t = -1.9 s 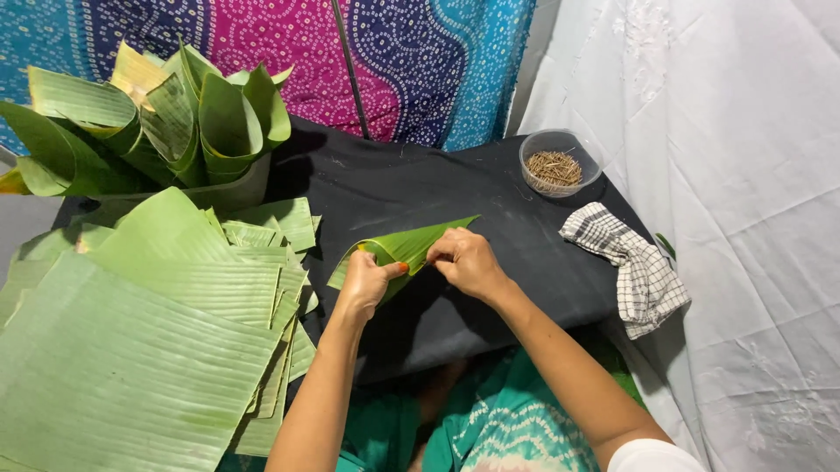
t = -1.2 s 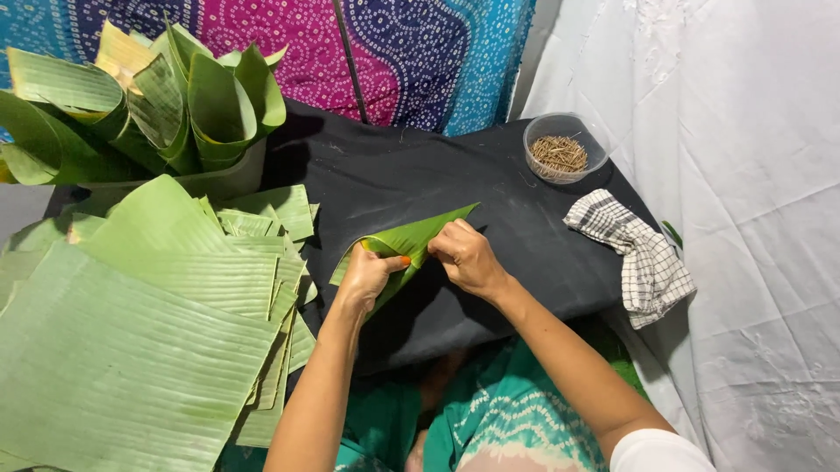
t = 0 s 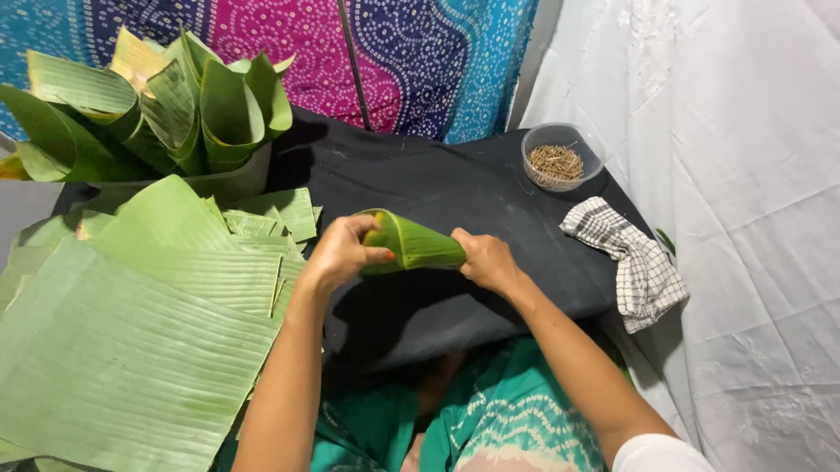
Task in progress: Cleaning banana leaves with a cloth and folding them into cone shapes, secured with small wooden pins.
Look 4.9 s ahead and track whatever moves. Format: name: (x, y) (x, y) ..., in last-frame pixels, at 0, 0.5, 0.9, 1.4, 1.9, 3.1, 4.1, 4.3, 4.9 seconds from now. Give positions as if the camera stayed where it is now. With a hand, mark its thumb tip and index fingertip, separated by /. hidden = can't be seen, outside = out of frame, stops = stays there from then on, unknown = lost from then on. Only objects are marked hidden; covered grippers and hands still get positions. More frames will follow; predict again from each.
banana leaf cone: (413, 245) (385, 205) (277, 179) outside outside (33, 136) stops
rectangular banana leaf sheet: (125, 361) (125, 361) (125, 361) (125, 361) (125, 361) (125, 361) (106, 377) (100, 381) (150, 346)
left hand: (394, 261)/(393, 235) (392, 256)/(321, 232) (339, 227)/(359, 241) (68, 154)/(83, 163) outside (57, 186)/(10, 171) (257, 336)/(191, 302) (239, 338)/(186, 307) (239, 367)/(247, 320)
right hand: (462, 264)/(458, 249) (399, 267)/(410, 252) (383, 296)/(382, 290) (398, 294)/(401, 291) (400, 294)/(398, 286) (403, 291)/(403, 280) (405, 291)/(408, 283) (406, 291)/(408, 284) (266, 261)/(274, 269)

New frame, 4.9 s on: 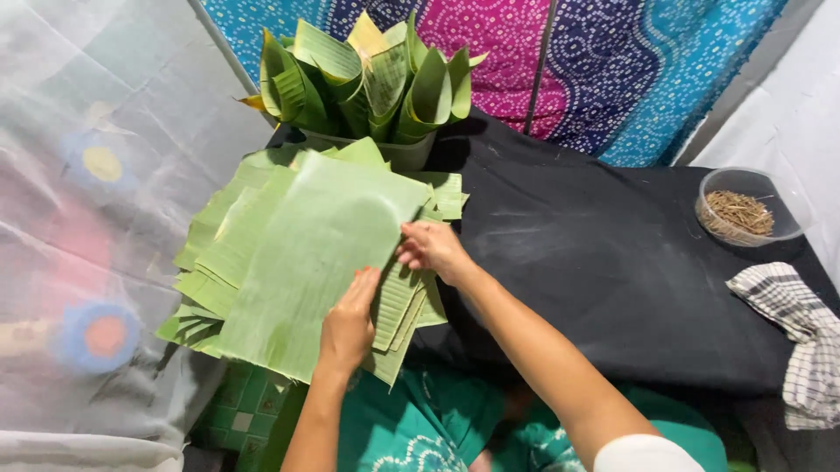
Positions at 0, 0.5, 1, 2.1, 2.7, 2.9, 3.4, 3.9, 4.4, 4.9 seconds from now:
rectangular banana leaf sheet: (322, 262) (295, 235) (282, 248) (298, 257) (332, 223) (381, 205) (548, 229) (561, 230) (577, 232) (593, 233)
checkered cloth: (801, 330) (801, 330) (801, 330) (801, 330) (801, 330) (801, 330) (801, 330) (772, 283) (516, 238) (530, 256)
left hand: (363, 307)/(380, 270) (268, 357)/(279, 317) (239, 353)/(204, 332) (388, 356)/(394, 348) (309, 333)/(310, 319) (324, 288)/(315, 270) (452, 246)/(452, 219) (468, 257)/(466, 236) (473, 264)/(469, 241) (474, 261)/(469, 239)
right hand: (404, 227)/(406, 236) (421, 221)/(424, 218) (408, 211)/(412, 212) (386, 224)/(387, 220) (470, 213)/(474, 201) (512, 218)/(522, 209) (659, 288)/(667, 278) (785, 264)/(775, 235) (495, 243)/(487, 221) (518, 258)/(512, 249)

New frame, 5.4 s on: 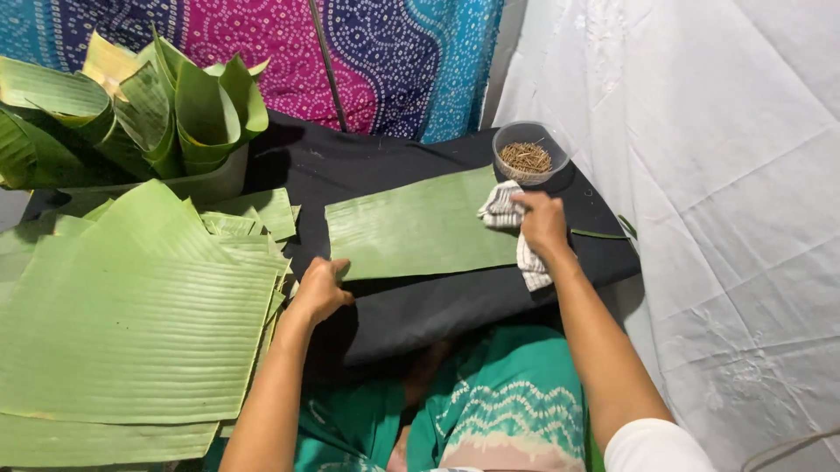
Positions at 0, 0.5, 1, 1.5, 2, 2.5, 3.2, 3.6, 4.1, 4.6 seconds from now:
rectangular banana leaf sheet: (420, 228) (450, 198) (409, 259) (432, 191) (414, 257) (409, 259) (416, 263) (419, 275) (407, 277) (417, 252)
checkered cloth: (516, 229) (404, 217) (495, 211) (564, 219) (588, 225) stops
left hand: (349, 295)/(347, 266) (329, 226)/(333, 216) (330, 259)/(331, 259) (366, 252)/(386, 246) (351, 338)/(372, 340) (376, 232)/(367, 215) (372, 224)/(390, 224) (357, 248)/(352, 250) (353, 257)/(336, 244) (338, 240)/(333, 221)
right hand: (528, 215)/(509, 199) (419, 233)/(386, 214) (485, 216)/(471, 200) (576, 214)/(553, 215) (430, 256)/(423, 229) (423, 260)/(422, 232) (497, 209)/(460, 220) (464, 220)/(466, 229) (449, 261)/(462, 270) (456, 262)/(463, 272)

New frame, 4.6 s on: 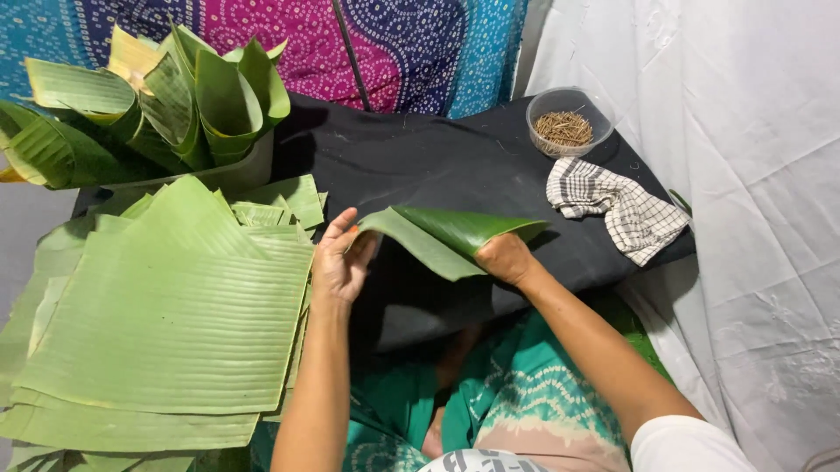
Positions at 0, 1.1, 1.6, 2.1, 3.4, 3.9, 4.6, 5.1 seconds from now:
rectangular banana leaf sheet: (440, 239) (445, 279) (447, 304) (451, 286) (465, 283) (458, 302) (447, 230) (460, 289)
left hand: (357, 229)/(352, 210) (406, 320)/(430, 272) (392, 367)/(391, 354) (396, 387)/(428, 337) (425, 356)/(424, 340) (411, 381)/(402, 359) (414, 280)/(410, 277) (439, 366)/(435, 349)
right hand: (481, 247)/(489, 258) (455, 258)/(465, 263) (491, 284)/(512, 308) (470, 231)/(461, 220) (493, 229)/(471, 212) (479, 247)/(481, 246) (498, 197)/(474, 171) (447, 255)/(429, 246)

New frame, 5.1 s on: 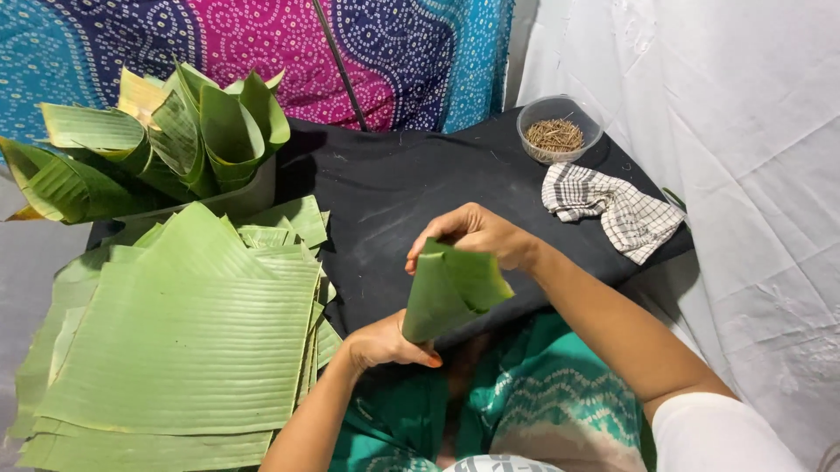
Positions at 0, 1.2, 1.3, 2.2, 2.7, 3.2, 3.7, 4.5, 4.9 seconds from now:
rectangular banana leaf sheet: (449, 288) (390, 231) (398, 242) (385, 247) (396, 248) (399, 245) (404, 225) (415, 217) (411, 221)
left hand: (437, 366)/(432, 349) (400, 227)/(378, 253) (399, 227)/(385, 248) (408, 261)/(400, 249) (415, 266)/(407, 256) (428, 260)/(422, 252) (425, 241)/(419, 232) (424, 226)/(423, 225) (423, 230)/(421, 229)
right hand: (431, 256)/(414, 249) (412, 290)/(410, 269) (414, 290)/(412, 275) (434, 275)/(417, 245) (447, 276)/(434, 250) (445, 271)/(432, 242) (485, 244)/(481, 235) (530, 139)/(529, 143) (533, 141)/(525, 139)

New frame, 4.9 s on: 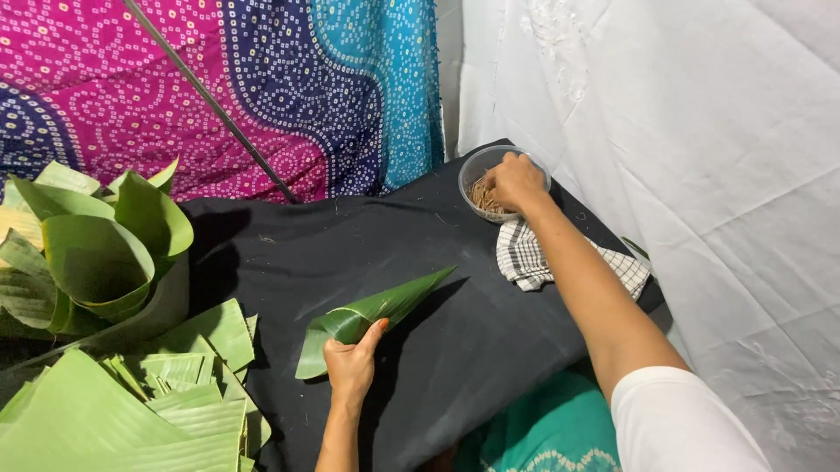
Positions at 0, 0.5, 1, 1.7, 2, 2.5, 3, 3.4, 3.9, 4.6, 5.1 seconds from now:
rectangular banana leaf sheet: (367, 315) (363, 314) (364, 312) (371, 311) (370, 310) (370, 311) (364, 311) (370, 307) (363, 304) (352, 304) (364, 309)
left hand: (382, 324)/(381, 322) (384, 325)/(382, 322) (384, 324)/(382, 320) (389, 322)/(388, 319) (388, 322)/(388, 319) (389, 323)/(389, 321) (384, 318)/(383, 316) (388, 318)/(387, 316) (384, 313)/(373, 308) (366, 313)/(359, 310) (370, 320)/(360, 317)
right hand: (497, 192)/(488, 189) (486, 191)/(476, 189) (509, 182)/(496, 187) (483, 194)/(485, 193) (483, 189)/(484, 188) (488, 189)/(489, 191) (498, 190)/(493, 189) (486, 194)/(488, 196) (479, 199)/(472, 190) (390, 307)/(386, 305) (392, 316)/(391, 309)

